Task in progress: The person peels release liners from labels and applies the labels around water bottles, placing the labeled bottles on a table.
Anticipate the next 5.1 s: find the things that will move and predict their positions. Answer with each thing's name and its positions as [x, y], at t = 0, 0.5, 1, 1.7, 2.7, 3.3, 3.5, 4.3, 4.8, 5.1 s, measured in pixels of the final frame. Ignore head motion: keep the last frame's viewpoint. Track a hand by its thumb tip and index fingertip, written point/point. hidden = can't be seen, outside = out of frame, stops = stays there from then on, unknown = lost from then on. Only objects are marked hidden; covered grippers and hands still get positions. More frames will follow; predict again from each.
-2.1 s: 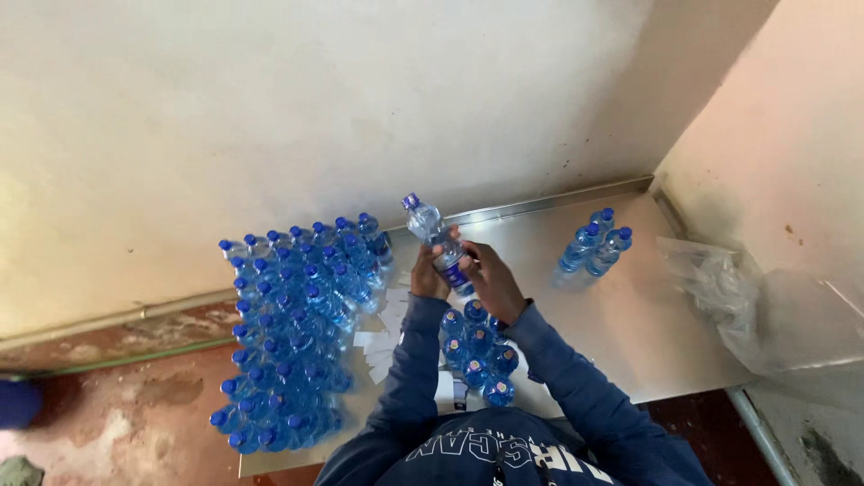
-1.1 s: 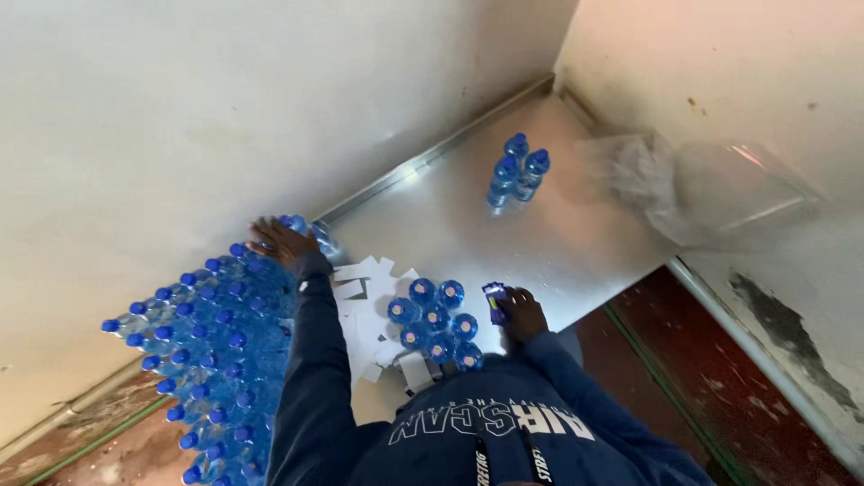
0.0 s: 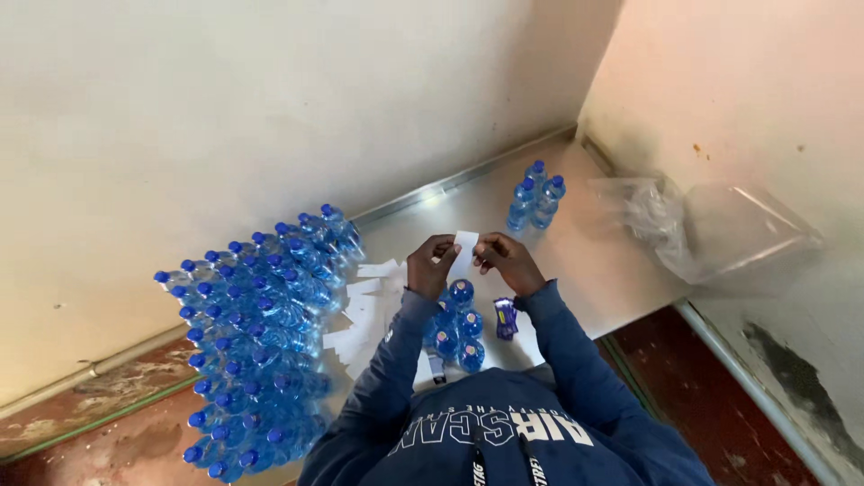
purple bottle label: [463, 252] [432, 262] [412, 251] [331, 264] [381, 254] [391, 262] [440, 228] [492, 220] [505, 214] [520, 212]
left hand: [458, 243]/[455, 235] [421, 249]/[426, 242] [412, 259]/[415, 258] [319, 268]/[320, 264] [366, 254]/[370, 252] [382, 265]/[381, 264] [352, 280]/[353, 282] [408, 304]/[375, 281] [409, 310]/[401, 295] [449, 261]/[433, 260]
right hand: [479, 244]/[472, 240] [437, 254]/[433, 258] [417, 242]/[410, 239] [383, 245]/[385, 249] [376, 246]/[381, 245] [392, 256]/[393, 256] [429, 229]/[430, 230] [500, 225]/[494, 220] [512, 228]/[508, 214] [529, 263]/[526, 214]

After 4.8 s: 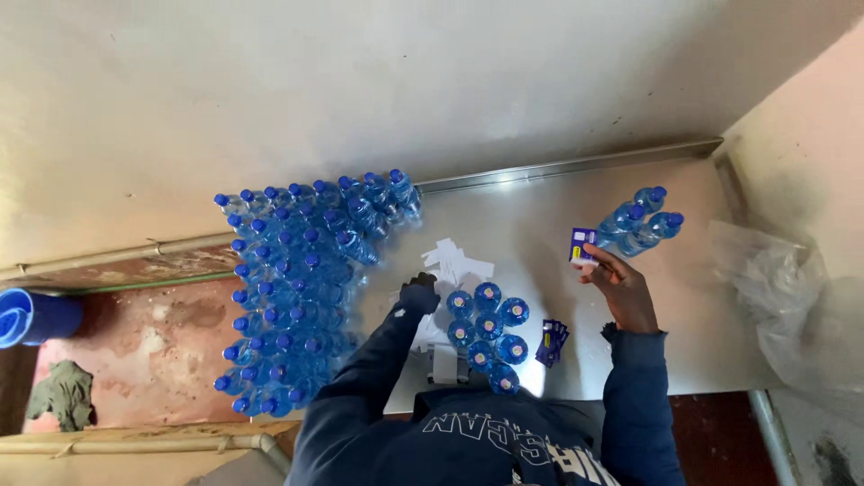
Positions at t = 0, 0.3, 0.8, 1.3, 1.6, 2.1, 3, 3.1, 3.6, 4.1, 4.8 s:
water bottle with blue cap: [617, 227] [617, 227] [621, 234] [618, 238] [586, 202] [497, 202] [483, 206] [482, 206] [482, 206] [480, 210] [479, 214]
purple bottle label: [583, 246] [603, 250] [690, 298] [679, 318] [657, 248] [554, 210] [539, 218] stops
left hand: [445, 294]/[441, 275] [501, 259]/[485, 251] [619, 238]/[614, 215] [633, 239]/[615, 208] [582, 165]/[598, 184] [524, 230]/[491, 161] [520, 237]/[490, 166] [520, 238]/[490, 167] [521, 234]/[484, 165] [521, 232]/[486, 170] [521, 236]/[484, 175]
right hand: [586, 267]/[587, 246] [592, 313]/[608, 252] [695, 305]/[710, 291] [701, 322]/[712, 320] [665, 247]/[672, 246] [553, 212]/[585, 192] [537, 227]/[569, 201] [535, 227]/[569, 203] stops

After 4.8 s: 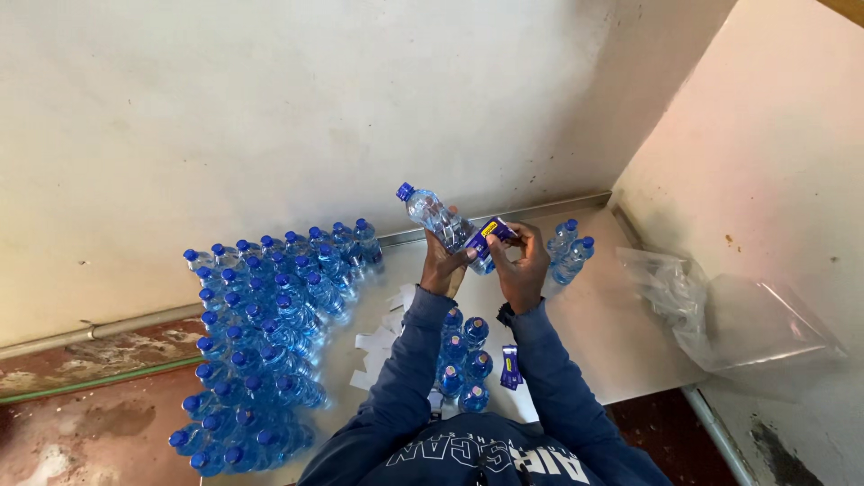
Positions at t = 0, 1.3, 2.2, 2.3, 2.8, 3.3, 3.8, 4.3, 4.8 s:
water bottle with blue cap: [444, 227] [446, 231] [447, 236] [447, 239] [439, 248] [397, 256] [373, 261] [373, 256] [369, 268]
purple bottle label: [489, 238] [493, 244] [485, 247] [482, 254] [462, 276] [416, 277] hidden hidden hidden
purple bottle label: hidden hidden hidden hidden hidden hidden [519, 368] [518, 361] [532, 318]
left hand: [477, 251]/[443, 210] [479, 264]/[445, 211] [472, 263]/[445, 216] [466, 256]/[448, 222] [452, 252]/[444, 232] [404, 248]/[390, 236] [378, 258]/[362, 232] [390, 258]/[378, 237] [513, 294]/[519, 280]
right hand: [487, 236]/[510, 224] [496, 238]/[513, 227] [486, 239]/[491, 234] [486, 242]/[486, 243] [430, 281]/[458, 239] [507, 312]/[523, 293] [525, 391]/[534, 370] [521, 373]/[526, 372] [539, 323]/[544, 318]

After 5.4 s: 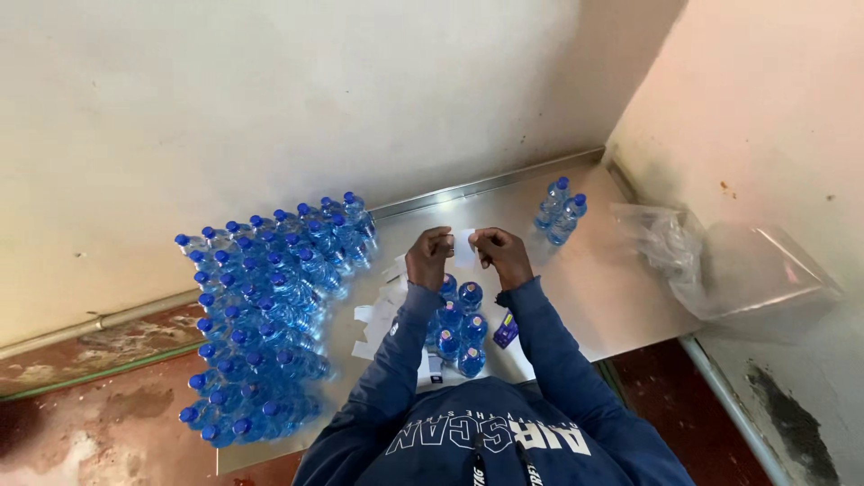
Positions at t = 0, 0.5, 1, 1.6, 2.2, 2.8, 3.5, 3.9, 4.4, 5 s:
water bottle with blue cap: [552, 203] [552, 203] [552, 203] [552, 203] [552, 203] [552, 203] [475, 185] [392, 214] [371, 235] [373, 233]
purple bottle label: [463, 247] [459, 231] [447, 238] [428, 237] [384, 221] [576, 235] [554, 208] [438, 218] [402, 257] [403, 256]
left hand: [450, 235]/[450, 227] [464, 226]/[462, 220] [429, 240]/[430, 218] [418, 232]/[419, 230] [370, 215]/[372, 218] [567, 201]/[556, 177] [460, 167]/[481, 172] [376, 205]/[390, 197] [392, 267]/[362, 220] [397, 262]/[367, 219]
right hand: [472, 235]/[472, 235] [459, 238]/[457, 238] [459, 231]/[456, 234] [432, 219]/[422, 218] [428, 247]/[432, 232] [584, 236]/[586, 231] [548, 203]/[555, 201] [433, 224]/[432, 218] [397, 241]/[403, 248] [399, 243]/[404, 249]

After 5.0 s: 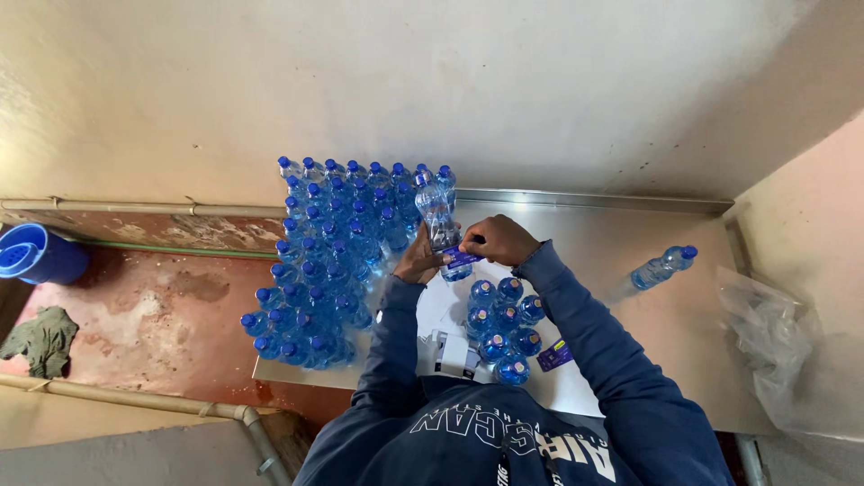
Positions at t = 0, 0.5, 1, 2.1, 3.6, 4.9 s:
water bottle with blue cap: [440, 225] [444, 226] [447, 235] [424, 226] [414, 234] [414, 234]
purple bottle label: hidden hidden hidden [546, 372] [530, 269] [495, 254]
left hand: [453, 261]/[438, 209] [456, 260]/[445, 212] [448, 238]/[454, 213] [433, 233]/[409, 215] [532, 250]/[531, 246] [478, 247]/[477, 226]
right hand: [461, 243]/[464, 250] [462, 249]/[469, 250] [471, 243]/[470, 231] [552, 376]/[553, 348] [539, 264]/[535, 265] [514, 251]/[505, 252]

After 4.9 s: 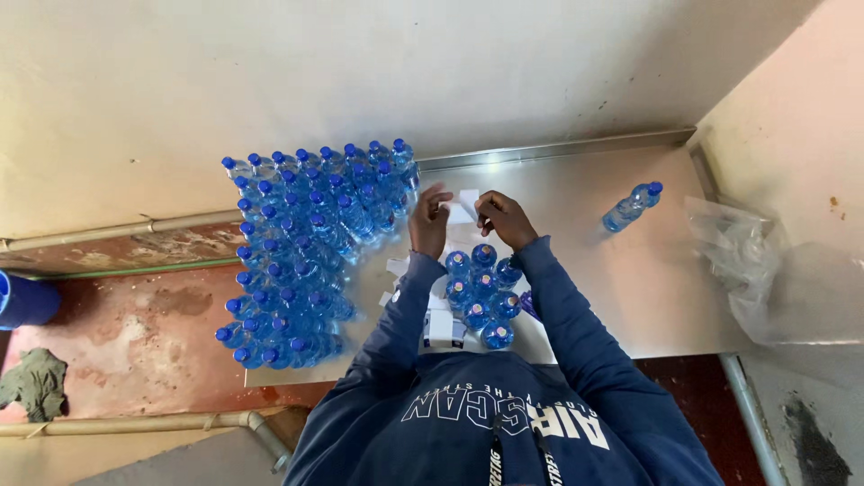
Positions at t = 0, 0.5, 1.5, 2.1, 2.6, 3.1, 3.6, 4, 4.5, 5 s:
water bottle with blue cap: [629, 208] [629, 208] [629, 208] [629, 208] [629, 208] [629, 208] [648, 213] [622, 135] [449, 165] [424, 184]
purple bottle label: [463, 208] [467, 203] [459, 197] [467, 204] [475, 212] [612, 208] [697, 250] [713, 180] [521, 159] [497, 169]
left hand: [445, 205]/[441, 183] [459, 206]/[465, 203] [446, 195]/[451, 188] [457, 204]/[458, 201] [465, 204]/[466, 203] [465, 235]/[460, 229] [659, 224]/[644, 198] [616, 119]/[635, 135] [480, 187]/[452, 138] [480, 218]/[436, 159]
right hand: [481, 202]/[473, 205] [470, 190]/[459, 191] [462, 194]/[468, 194] [470, 202]/[478, 210] [478, 208]/[480, 210] [616, 215]/[609, 210] [696, 271]/[701, 252] [704, 185]/[730, 169] [512, 184]/[538, 140] [476, 204]/[516, 155]

